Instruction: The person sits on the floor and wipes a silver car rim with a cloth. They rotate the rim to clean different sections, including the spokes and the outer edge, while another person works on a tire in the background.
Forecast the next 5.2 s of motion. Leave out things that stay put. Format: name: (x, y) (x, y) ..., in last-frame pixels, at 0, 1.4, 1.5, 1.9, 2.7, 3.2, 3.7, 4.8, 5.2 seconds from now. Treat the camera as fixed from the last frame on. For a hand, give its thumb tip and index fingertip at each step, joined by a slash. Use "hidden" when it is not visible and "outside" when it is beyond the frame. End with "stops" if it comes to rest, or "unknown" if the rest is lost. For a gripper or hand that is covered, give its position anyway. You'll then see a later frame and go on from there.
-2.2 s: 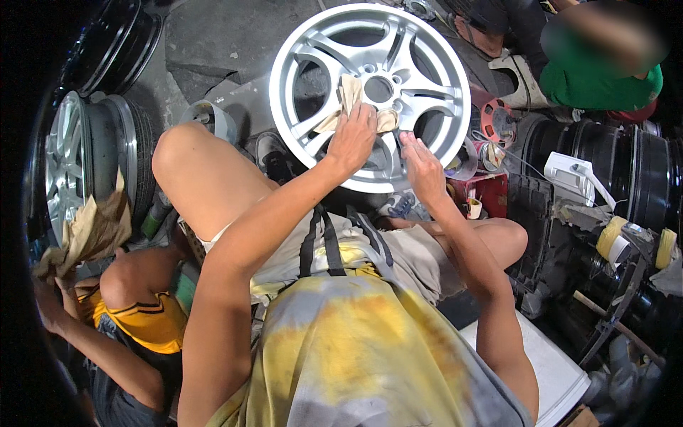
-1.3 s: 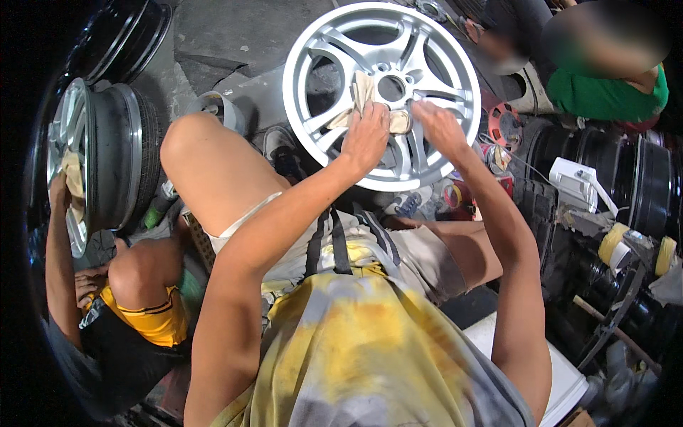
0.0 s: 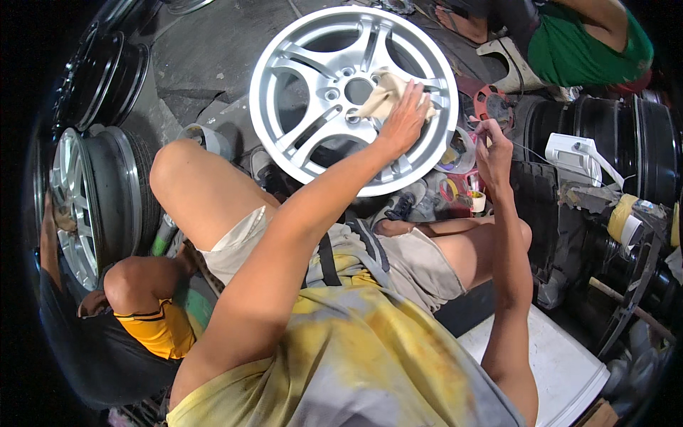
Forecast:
beige wiping cloth: (391, 95) (307, 45) (317, 47) (288, 66) (258, 56) (254, 67) (257, 74) (251, 77) (256, 73)
left hand: (418, 114)/(428, 96) (322, 48)/(313, 44) (337, 51)/(319, 44) (337, 66)/(304, 63) (281, 31)/(255, 35) (276, 21)/(258, 33) (271, 25)/(257, 35) (269, 30)/(253, 40) (276, 27)/(261, 37)
right hand: (481, 134)/(479, 131) (434, 172)/(435, 175) (425, 173)/(422, 177) (436, 134)/(430, 140) (382, 149)/(376, 139) (368, 130)/(362, 121) (367, 137)/(361, 130) (368, 136)/(363, 127) (359, 132)/(356, 128)

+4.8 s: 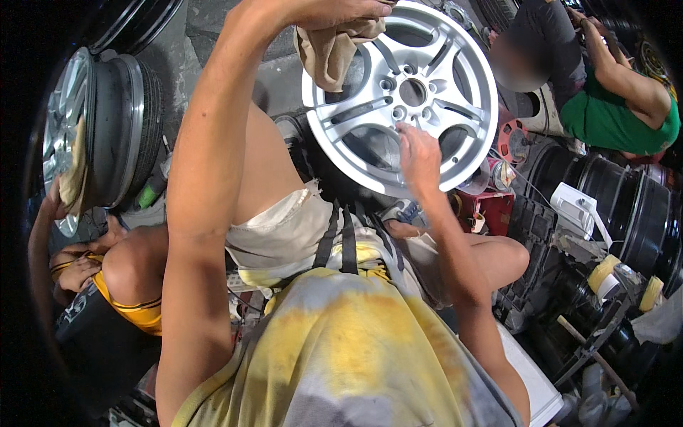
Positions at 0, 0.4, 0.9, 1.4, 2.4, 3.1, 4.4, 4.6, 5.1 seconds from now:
beige wiping cloth: (334, 47) (341, 44) (327, 41) (354, 30) (360, 31) (366, 36) (331, 27) (323, 26) (327, 31)
left hand: (380, 8)/(349, 9) (388, 9)/(358, 9) (372, 9)/(347, 2) (355, 24)/(354, 4) (362, 17)/outside (369, 27)/(376, 7) (343, 4)/outside (333, 4)/outside (341, 7)/outside
right hand: (408, 139)/(405, 129) (402, 133)/(400, 129) (397, 130)/(394, 118) (411, 136)/(408, 126) (406, 124)/(405, 121) (414, 137)/(405, 124) (398, 100)/(397, 90) (397, 115)/(392, 105) (403, 119)/(396, 109)

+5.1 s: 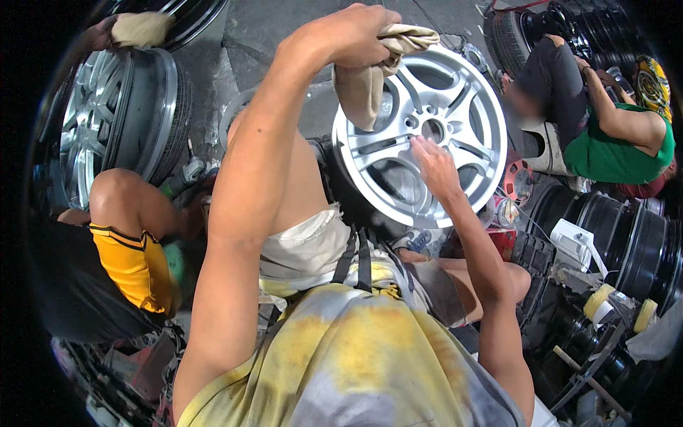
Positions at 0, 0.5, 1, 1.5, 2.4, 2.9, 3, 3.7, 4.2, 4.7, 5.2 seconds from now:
beige wiping cloth: (372, 70) (373, 71) (371, 66) (372, 63) (366, 65) (376, 76) (361, 69) (377, 72) (348, 55) (371, 49) (399, 57)
left hand: (388, 51)/(397, 39) (388, 52)/(395, 40) (386, 44)/(388, 36) (378, 48)/(390, 33) (372, 45)/(381, 31) (376, 57)/(389, 42) (361, 52)/(374, 38) (380, 56)/(394, 43) (350, 36)/(361, 24) (369, 34)/(380, 22) (400, 44)/(407, 30)
right hand: (421, 155)/(416, 145) (447, 144)/(446, 132) (412, 134)/(412, 132) (398, 137)/(402, 123) (410, 127)/(414, 112) (425, 105)/(424, 88) (450, 110)/(450, 96) (465, 142)/(462, 131) (442, 178)/(440, 168) (522, 196)/(528, 188) (484, 207)/(489, 200)

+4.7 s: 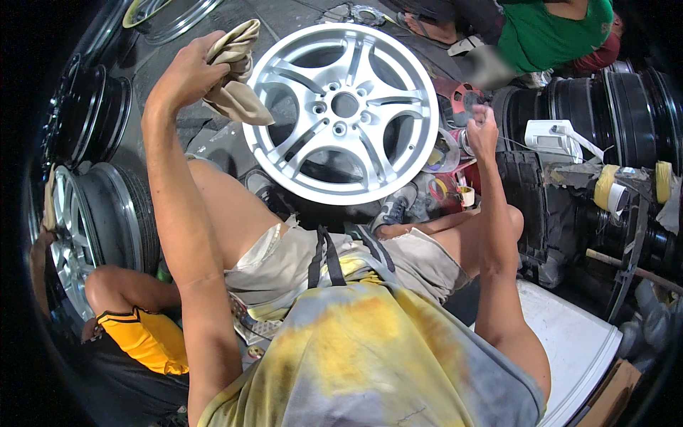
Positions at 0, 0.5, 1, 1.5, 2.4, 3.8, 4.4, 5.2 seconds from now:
beige wiping cloth: (235, 74) (261, 64) (393, 117) (299, 100) (400, 75) (345, 116) (457, 109) (369, 164)
left hand: (224, 65)/(230, 47) (252, 54)/(256, 37) (367, 125)/(361, 86) (254, 62)/(251, 56) (251, 64)/(249, 61) (338, 83)/(326, 87) (292, 47)/(282, 48) (270, 48)/(260, 50)
right hand: (474, 119)/(476, 108) (446, 147)/(448, 139) (412, 114)/(405, 98) (308, 134)/(299, 110) (411, 90)/(398, 74) (399, 108)/(389, 88) (514, 97)/(484, 69) (365, 159)/(374, 145)

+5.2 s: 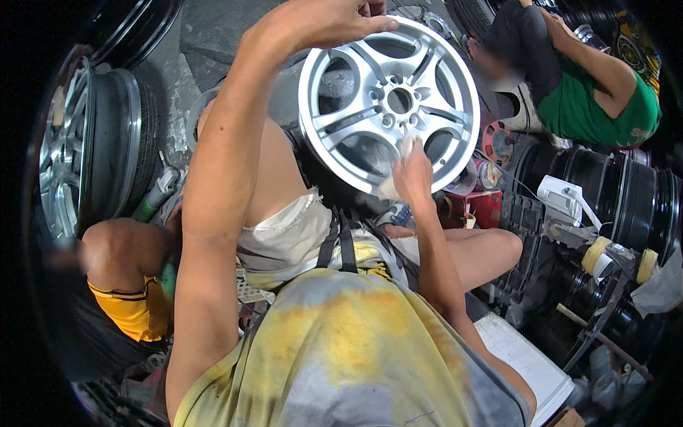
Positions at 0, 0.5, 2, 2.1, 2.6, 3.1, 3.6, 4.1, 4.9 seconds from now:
beige wiping cloth: (401, 163) (396, 161) (427, 114) (437, 108) (447, 58) (428, 70) (418, 107) (360, 79) (362, 72)
left hand: (391, 22)/(373, 17) (383, 22)/(366, 20) (377, 21)/(359, 21) (374, 20)/(355, 21) (376, 24)/(357, 26) (365, 20)/(348, 18) (350, 16)/(334, 17) (355, 17)/(337, 20) (326, 12)/(312, 17)
right hand: (400, 158)/(412, 148) (391, 147)/(398, 142) (426, 114)/(428, 113) (438, 104)/(435, 97) (450, 60)/(440, 54) (432, 89)/(430, 84) (419, 98)/(411, 87) (346, 41)/(346, 40) (362, 70)/(359, 64)

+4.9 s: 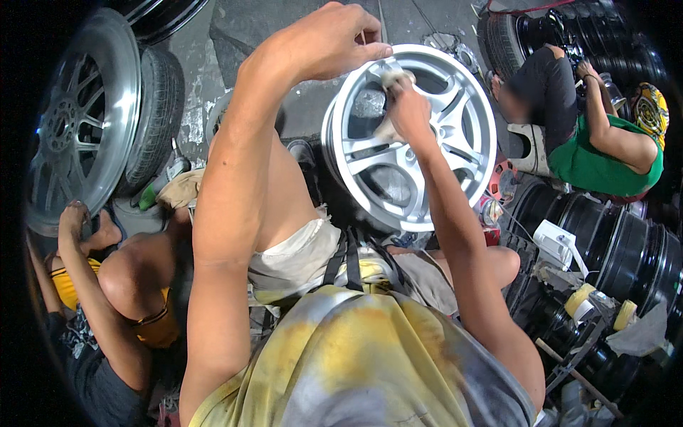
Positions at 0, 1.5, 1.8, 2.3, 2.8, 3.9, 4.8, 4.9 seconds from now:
beige wiping cloth: (394, 98) (400, 97) (402, 111) (368, 141) (382, 114) (400, 147) (384, 170) (377, 163)
left hand: (389, 47)/(370, 44) (295, 23)/(278, 32) (291, 26)/(278, 31) (308, 31)/(293, 30) (327, 37)/(313, 35) (365, 46)/(346, 42) (364, 45)/(338, 48) (366, 45)/(339, 48)
right hand: (394, 96)/(392, 90) (408, 101)/(394, 93) (413, 111)/(397, 104) (370, 152)/(367, 138) (368, 97)/(368, 92) (395, 161)/(381, 146) (368, 171)/(388, 161) (361, 164)/(381, 156)

